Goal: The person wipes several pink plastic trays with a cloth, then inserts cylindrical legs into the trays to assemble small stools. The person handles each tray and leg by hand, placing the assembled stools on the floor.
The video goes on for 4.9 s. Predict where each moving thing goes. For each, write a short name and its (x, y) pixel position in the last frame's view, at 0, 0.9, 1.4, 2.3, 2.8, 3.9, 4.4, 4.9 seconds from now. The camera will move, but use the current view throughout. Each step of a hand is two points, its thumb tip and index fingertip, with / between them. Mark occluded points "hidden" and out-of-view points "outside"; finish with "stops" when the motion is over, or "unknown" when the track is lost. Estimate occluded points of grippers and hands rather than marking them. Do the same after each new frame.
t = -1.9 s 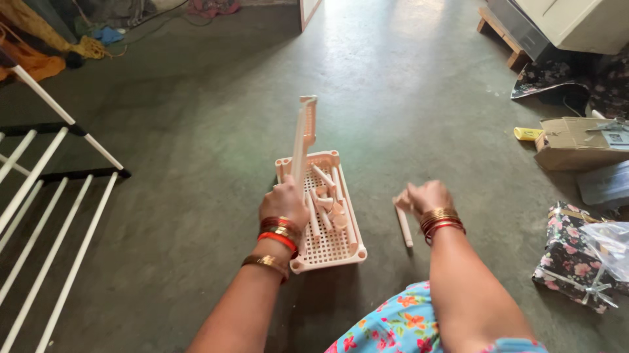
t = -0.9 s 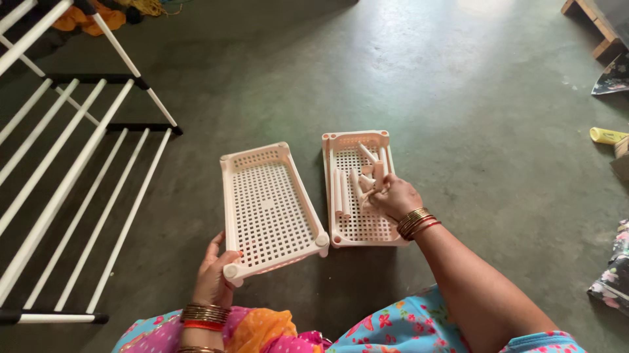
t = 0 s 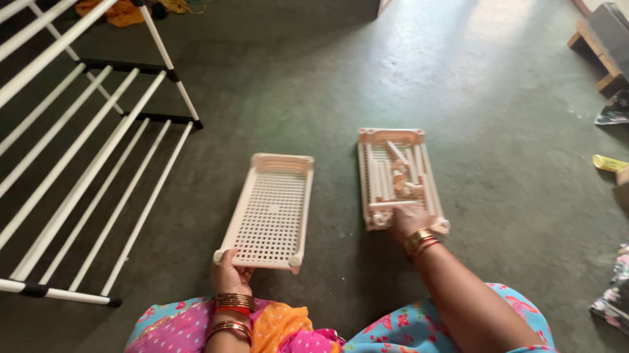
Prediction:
pink perforated plastic tray: (272, 210) (301, 226) (314, 231) (311, 236) (319, 232) (304, 225) (299, 224) (294, 226)
pink perforated plastic tray: (401, 181) (414, 177) stops
beige wiping cloth: hidden (332, 201) (278, 243) (337, 209) (280, 216) (307, 252) (329, 235) (354, 217)
left hand: (234, 246)/(232, 243) (243, 234)/(255, 229) (249, 233)/(261, 226) (245, 232)/(267, 228) (250, 230)/(269, 224) (234, 228)/(256, 223) (227, 227)/(246, 223) (221, 229)/(246, 224)
right hand: (395, 218)/(391, 213) (331, 220)/(339, 194) (275, 262)/(262, 243) (332, 219)/(324, 201) (292, 241)/(275, 216) (305, 269)/(296, 265) (322, 264)/(309, 250) (349, 242)/(330, 221)

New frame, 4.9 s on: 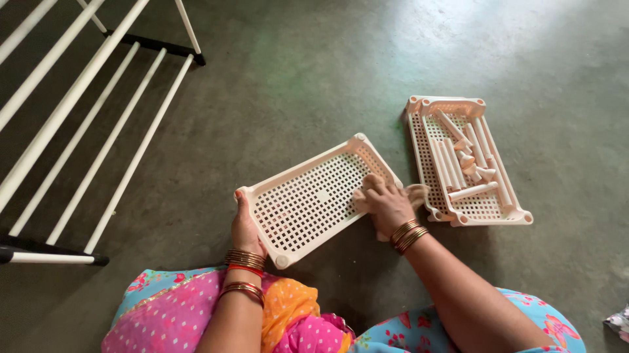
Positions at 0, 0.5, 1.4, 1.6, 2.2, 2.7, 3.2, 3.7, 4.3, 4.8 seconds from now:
pink perforated plastic tray: (319, 198) (334, 214) (334, 216) (340, 214) (328, 193) (284, 166) (296, 123) (320, 169) (329, 165) (329, 165)
beige wiping cloth: (387, 196) (394, 169) (347, 169) (393, 159) (382, 157) (302, 212) (428, 225) (443, 246) (515, 275) (515, 275)
left hand: (238, 193)/(265, 189) (248, 195)/(268, 201) (269, 198)/(272, 214) (271, 201)/(274, 217) (258, 199)/(265, 201) (219, 206)/(236, 192) (302, 210)/(294, 205) (313, 235)/(310, 220) (323, 244)/(314, 198) (320, 243)/(312, 202)
right hand: (378, 223)/(358, 197) (392, 181)/(387, 164) (340, 186)/(339, 161) (377, 162)/(380, 134) (364, 163)/(377, 138) (317, 231)/(307, 208) (415, 208)/(412, 197) (425, 223)/(419, 212) (496, 232)/(496, 223) (486, 196)/(485, 183)

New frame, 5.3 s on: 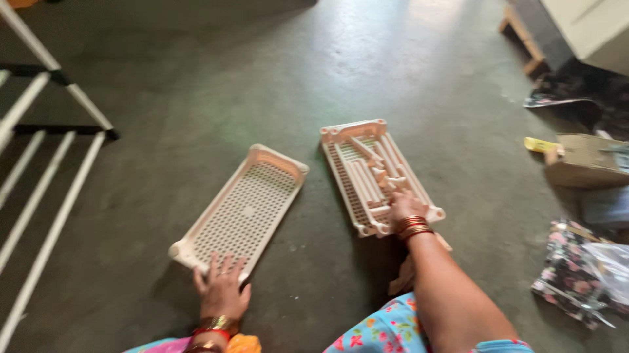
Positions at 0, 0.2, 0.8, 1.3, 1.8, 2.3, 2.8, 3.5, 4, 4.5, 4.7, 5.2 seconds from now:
pink perforated plastic tray: (246, 212) (242, 216) (265, 224) (265, 212) (260, 213) (260, 213) (260, 213) (260, 213) (269, 208) (203, 212) (193, 188) (212, 237)
pink cylindrical plastic leg: (388, 208) (382, 206) (350, 198) (298, 231) (256, 262) (188, 259) (206, 250) (212, 246) (207, 253) (235, 259) (244, 265) (253, 259)
left hand: (246, 288)/(243, 259) (239, 281)/(242, 266) (209, 270)/(212, 266) (216, 263)/(210, 256) (255, 274)/(255, 253) (193, 259)/(188, 252) (214, 251)/(207, 246) (214, 258)/(205, 245) (207, 262)/(215, 259) (201, 240)/(209, 237) (204, 242)/(210, 237) (210, 251)/(221, 236)
right hand: (396, 210)/(392, 205) (393, 202)/(388, 201) (351, 200)/(350, 190) (303, 230)/(298, 223) (270, 254)/(261, 255) (276, 243)/(265, 246) (278, 243)/(269, 244) (256, 245)/(249, 233) (209, 250)/(205, 240) (257, 273)/(253, 246) (260, 280)/(260, 261) (279, 266)/(266, 250)

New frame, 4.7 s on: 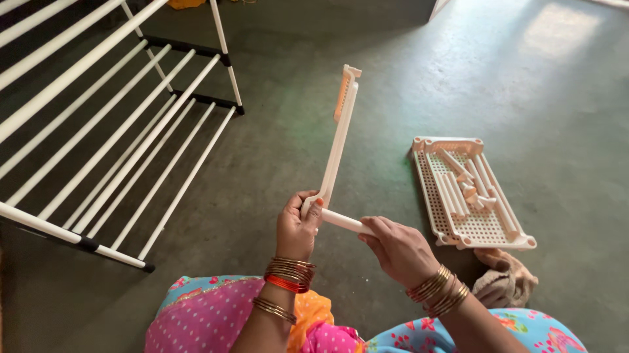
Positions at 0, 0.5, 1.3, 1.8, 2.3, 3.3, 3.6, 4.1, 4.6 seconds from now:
pink perforated plastic tray: (337, 147) (344, 187) (367, 190) (367, 190) (367, 190) (362, 192) (363, 194) (362, 193) (351, 183)
pink cylindrical plastic leg: (349, 224) (357, 221) (372, 225) (367, 225) (365, 227) (365, 223) (364, 221) stops
left hand: (320, 197)/(322, 197) (323, 206)/(330, 198) (340, 217)/(340, 200) (336, 210)/(341, 198) (338, 213)/(342, 200) (333, 209)/(337, 198) (331, 207)/(336, 198) (334, 210)/(337, 197) (332, 238)/(329, 222)
right hand: (360, 238)/(363, 224) (378, 232)/(369, 217) (380, 239)/(373, 220) (376, 240)/(373, 222) (378, 236)/(371, 225) (376, 235)/(371, 221) (373, 236)/(374, 217) (375, 234)/(372, 220) (376, 228)/(372, 211)

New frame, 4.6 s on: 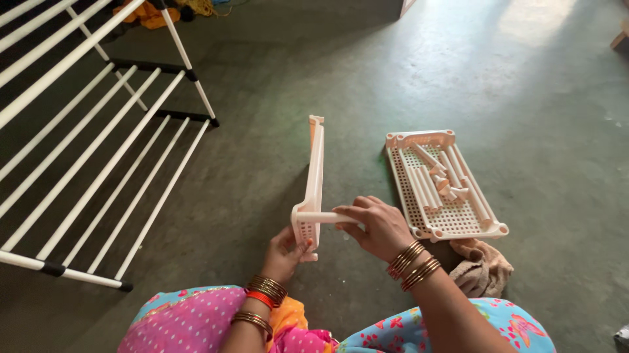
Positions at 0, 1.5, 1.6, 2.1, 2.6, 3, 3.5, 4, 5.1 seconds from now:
pink perforated plastic tray: (313, 184) (278, 187) (277, 186) (277, 189) (295, 188) (288, 179) (318, 180) (331, 179) (338, 178)
pink cylindrical plastic leg: (329, 218) (229, 215) (226, 214) (242, 181) (298, 163) (316, 119) (366, 124) (379, 124) (384, 124)
pink cylindrical plastic leg: (431, 187) (431, 188) (434, 180) (409, 191) (322, 250) (335, 230) (342, 203) (357, 195) (368, 196)
left hand: (307, 240)/(305, 224) (280, 242)/(280, 232) (281, 241)/(280, 231) (277, 232)/(277, 222) (267, 228)/(265, 208) (280, 205)/(274, 176) (313, 175)/(307, 154) (324, 179)/(328, 166) (332, 181)/(336, 170)
right hand: (339, 227)/(334, 210) (437, 196)/(447, 200) (450, 184)/(457, 189) (445, 172)/(429, 173) (326, 260)/(308, 238) (334, 237)/(327, 216) (353, 214)/(344, 190) (363, 207)/(357, 185) (377, 200)/(359, 184)

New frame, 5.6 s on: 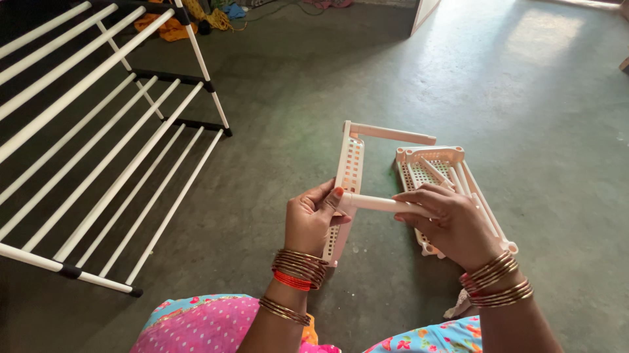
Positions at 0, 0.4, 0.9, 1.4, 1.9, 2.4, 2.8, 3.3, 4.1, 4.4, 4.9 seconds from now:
pink perforated plastic tray: (346, 186) (347, 186) (347, 186) (348, 185) (353, 174) (330, 209) (323, 225) (341, 217) (317, 213) (321, 214) (324, 211)
pink cylindrical plastic leg: (393, 134) (393, 134) (394, 134) (394, 133) (404, 130) (360, 137) (346, 172) (356, 181) (347, 178) (349, 182) (351, 188)
pink cylindrical plastic leg: (385, 205) (387, 205) (388, 206) (388, 206) (389, 189) (337, 117) (330, 144) (352, 150) (325, 136) (333, 138) (345, 142)
pink cylindrical plastic leg: (432, 200) (432, 200) (432, 200) (432, 200) (432, 200) (432, 200) (439, 193) (439, 200) (365, 227) stops
left hand: (340, 188)/(344, 178) (341, 188)/(345, 178) (342, 188)/(345, 178) (343, 188)/(345, 178) (346, 230)/(342, 220) (321, 195)/(316, 201) (311, 203)/(311, 208) (379, 287)/(349, 230) (314, 234)/(299, 206) (316, 235)/(305, 205) (320, 235)/(316, 206)
right hand: (398, 220)/(396, 197) (401, 216)/(396, 195) (403, 215)/(397, 199) (404, 214)/(394, 200) (422, 191)/(409, 181) (440, 210)/(438, 203) (442, 215)/(440, 209) (442, 214)/(445, 212) (399, 234)/(385, 218) (395, 233)/(385, 218) (400, 229)/(390, 214)

